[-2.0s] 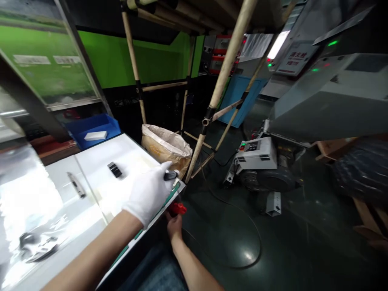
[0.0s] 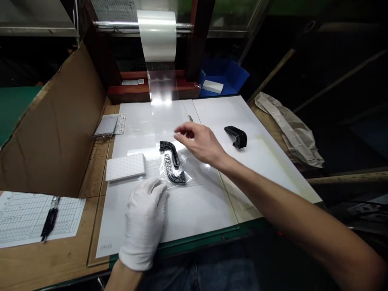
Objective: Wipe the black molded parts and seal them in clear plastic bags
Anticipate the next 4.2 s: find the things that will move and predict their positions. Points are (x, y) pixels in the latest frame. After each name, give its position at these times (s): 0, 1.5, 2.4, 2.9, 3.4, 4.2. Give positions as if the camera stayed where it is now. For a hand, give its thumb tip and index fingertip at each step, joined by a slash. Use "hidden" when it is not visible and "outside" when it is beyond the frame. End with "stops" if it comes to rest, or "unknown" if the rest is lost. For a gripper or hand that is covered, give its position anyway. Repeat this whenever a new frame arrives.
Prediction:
black curved molded part: (170, 173) (179, 213) (171, 210) stops
black curved molded part: (171, 150) (175, 185) (173, 177) (173, 177) (173, 177) (174, 180)
silver utility knife: (191, 119) (192, 124) (177, 122) (198, 132) (189, 134) (189, 134)
clear plastic film wrap: (173, 162) (180, 187) (175, 186) (176, 182) (177, 184) (177, 199)
left hand: (165, 189)/(165, 184) (186, 192)/(182, 168) (163, 143)/(158, 117) (167, 145)/(158, 119) (169, 137)/(166, 130) (167, 242)/(173, 237)
right hand: (175, 137)/(174, 135) (190, 125)/(196, 124) (167, 125)/(164, 129) (190, 129)/(188, 129) (186, 140)/(185, 142) (203, 210)/(197, 220)

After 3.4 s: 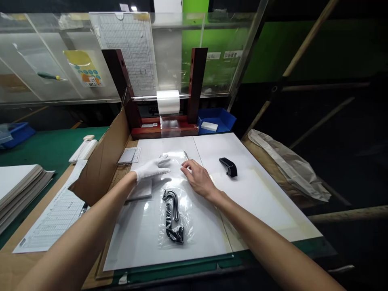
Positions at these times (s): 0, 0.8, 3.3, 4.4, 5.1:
black curved molded part: (170, 230) (169, 230) outside hidden hidden
black curved molded part: (173, 200) (174, 204) outside hidden hidden
black curved molded part: (227, 167) (227, 167) hidden (227, 167) (219, 194)
black curved molded part: (231, 166) (231, 166) hidden (230, 165) (226, 182)
clear plastic film wrap: (176, 206) (174, 218) outside hidden hidden
left hand: (171, 166)/(169, 161) (163, 252)/(168, 249) outside (169, 232)/(167, 216) (223, 192)/(223, 209)
right hand: (183, 168)/(183, 170) (195, 228)/(190, 237) (156, 252)/(150, 238) (230, 172)/(235, 162) (246, 215)/(245, 203)

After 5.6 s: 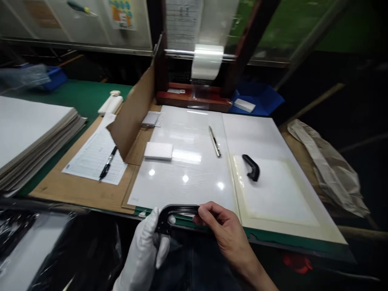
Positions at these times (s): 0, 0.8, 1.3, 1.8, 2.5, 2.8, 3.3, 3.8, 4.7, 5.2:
black curved molded part: (173, 213) (159, 212) (156, 222) (152, 232) (152, 232) (155, 225) (155, 220) (152, 223) (156, 216) (159, 220)
white sponge block: (158, 151) (170, 194) (156, 226) (164, 212) (158, 223) (174, 195) (180, 189) (167, 205) (182, 206) (183, 227)
left hand: (161, 210)/(164, 246) (170, 205)/(171, 204) unknown
right hand: (199, 208)/(196, 218) (172, 205)/(165, 185) (165, 232)/(157, 214) (146, 274)/(137, 252) (163, 223)/(156, 212) (166, 215)/(160, 204) (175, 202)/(169, 191) (168, 219)/(155, 209) (182, 211)/(178, 195) (183, 231)/(170, 214)

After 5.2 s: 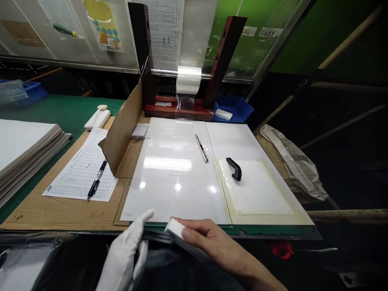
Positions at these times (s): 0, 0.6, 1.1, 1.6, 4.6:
black curved molded part: (155, 230) (160, 235) (163, 235) (163, 235) hidden
white sponge block: (179, 233) (175, 204) (182, 206) (182, 206) (145, 245)
right hand: (179, 234)/(166, 222) (176, 226)/(168, 206) (183, 225)/(168, 215) (182, 226)/(170, 214) (158, 246)/(148, 230)

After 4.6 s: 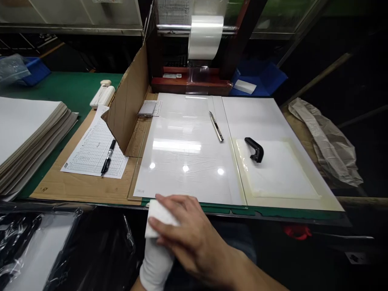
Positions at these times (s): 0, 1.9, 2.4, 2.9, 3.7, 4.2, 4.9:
black curved molded part: hidden outside (301, 208) (181, 173) (167, 161) (183, 160) (202, 159)
white sponge block: (159, 219) (152, 147) stops
roll of clear plastic film: (206, 37) (206, 37) (206, 37) (206, 37) (199, 31) (242, 6) (210, 33)
right hand: (173, 224)/(161, 209) (288, 209)/(282, 207) unknown

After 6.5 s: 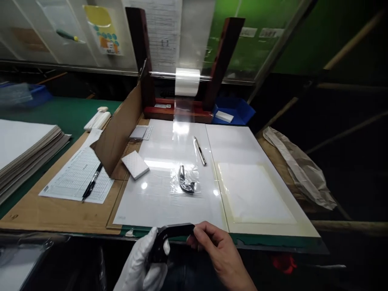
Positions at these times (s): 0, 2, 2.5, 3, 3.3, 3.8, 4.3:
black curved molded part: (170, 234) hidden (154, 259) (158, 247) (157, 251) (153, 262) (155, 247)
white sponge block: (135, 164) (173, 227) (174, 224) (178, 212) (174, 221) (166, 238) (166, 219)
left hand: (153, 226)/(167, 256) (174, 229)/(175, 218) (160, 254)/(158, 238) (159, 252)/(160, 233) (158, 253)/(161, 233) (158, 252)/(160, 233) (135, 233)/(156, 224)
right hand: (194, 226)/(188, 238) (172, 246)/(165, 226) (167, 256)/(160, 239) (169, 242)/(162, 230) (167, 247)/(159, 234) (168, 240)/(160, 227) (160, 243)/(149, 229)

